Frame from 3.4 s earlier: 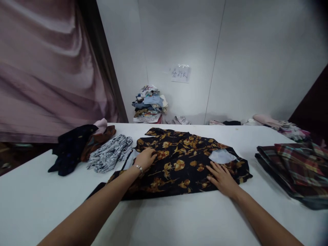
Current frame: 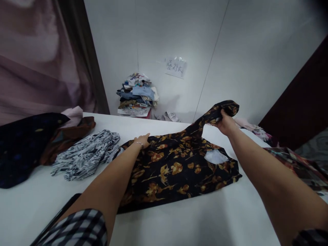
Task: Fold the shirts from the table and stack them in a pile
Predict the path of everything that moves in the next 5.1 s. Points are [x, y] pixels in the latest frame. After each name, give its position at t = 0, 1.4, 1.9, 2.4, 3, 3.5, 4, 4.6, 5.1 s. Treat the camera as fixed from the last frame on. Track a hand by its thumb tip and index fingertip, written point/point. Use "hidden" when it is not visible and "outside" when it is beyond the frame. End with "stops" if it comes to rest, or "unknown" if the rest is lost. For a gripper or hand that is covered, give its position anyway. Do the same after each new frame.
black shirt with gold floral print: [175, 167] [179, 181] [173, 182] [170, 177] [172, 177] [172, 179] [175, 177] [170, 177] [167, 176]
left hand: [148, 143]/[150, 134] [141, 197]/[146, 190] [151, 168]/[163, 173] [162, 190]/[158, 176] [114, 171]/[120, 166] [119, 162]/[116, 156] [132, 158]/[136, 155] [122, 190]/[129, 186] [143, 174]/[141, 165]
right hand: [220, 109]/[217, 110] [268, 171]/[264, 162] [205, 149]/[201, 136] [192, 155]/[187, 149] [200, 154]/[196, 153] [188, 169]/[186, 163] [189, 167]/[184, 166] [191, 185]/[186, 184] [210, 146]/[208, 146]

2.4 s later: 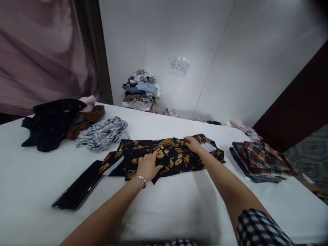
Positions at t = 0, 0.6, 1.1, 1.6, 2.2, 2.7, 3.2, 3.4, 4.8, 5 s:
left hand: [160, 164]/[158, 155] [125, 146]/[130, 143] [128, 140]/[126, 136] [138, 139]/[141, 138] [130, 161]/[135, 160] [146, 152]/[144, 146] [146, 154]/[139, 146] stops
right hand: [186, 143]/[183, 138] [193, 143]/[190, 143] [182, 152]/[180, 148] [182, 150]/[179, 149] [183, 163]/[179, 162] [202, 137]/[201, 138] unknown

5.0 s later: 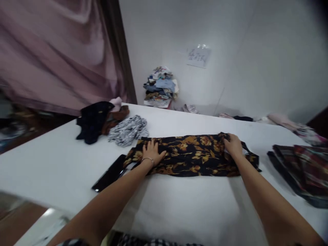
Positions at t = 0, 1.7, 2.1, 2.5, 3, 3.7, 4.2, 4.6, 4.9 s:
black shirt with gold floral print: [190, 155] [204, 156] [215, 156] [211, 155] [185, 158] [178, 156] stops
right hand: [221, 139]/[220, 136] [190, 152]/[186, 147] [203, 142]/[199, 140] [200, 146]/[201, 137] [183, 153]/[181, 146] [212, 139]/[210, 135] [205, 142]/[205, 140] [209, 143]/[205, 142] [214, 147]/[206, 145]

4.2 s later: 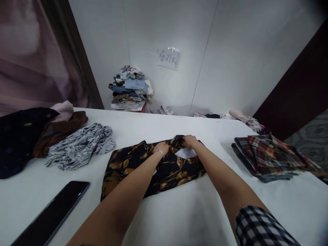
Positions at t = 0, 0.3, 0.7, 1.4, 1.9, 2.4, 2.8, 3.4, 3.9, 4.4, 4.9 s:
left hand: [168, 146]/[168, 149] [167, 145]/[168, 149] [170, 145]/[168, 147] [180, 157]/[180, 153] [192, 169]/[193, 160] [188, 174]/[192, 176] [186, 176]/[191, 179] [186, 177]/[191, 181] [195, 172]/[196, 166] [192, 167]/[193, 163] [191, 179]/[193, 173]
right hand: [182, 145]/[182, 142] [186, 145]/[183, 144] [190, 149]/[184, 148] [196, 143]/[191, 140] [203, 166]/[198, 157] [208, 162]/[200, 158] [204, 167]/[197, 158] [201, 166]/[199, 168] [199, 147]/[196, 148] [204, 156]/[198, 153] [197, 170]/[189, 166]

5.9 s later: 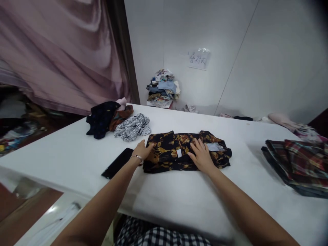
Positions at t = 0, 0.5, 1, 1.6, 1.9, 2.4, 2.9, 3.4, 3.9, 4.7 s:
black shirt with gold floral print: [186, 152] [186, 152] [200, 151] [198, 151] [196, 153] [195, 152] [198, 128] [188, 169] [189, 170] [189, 173]
left hand: [152, 144]/[146, 141] [152, 149]/[151, 146] unknown
right hand: [188, 153]/[189, 144] [174, 150]/[175, 140] [200, 139]/[191, 138] [199, 153]/[199, 142] [212, 166]/[212, 165] [199, 155]/[199, 156] [217, 140]/[219, 136] [213, 190]/[214, 168] [208, 158]/[211, 147] [211, 170]/[213, 160]

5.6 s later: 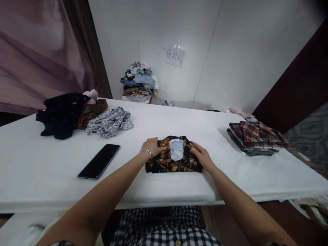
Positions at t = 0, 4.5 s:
black shirt with gold floral print: [174, 155] [245, 121]
left hand: [166, 147]/[159, 141] [150, 138]/[150, 139]
right hand: [191, 147]/[190, 142] [164, 149]/[159, 148]

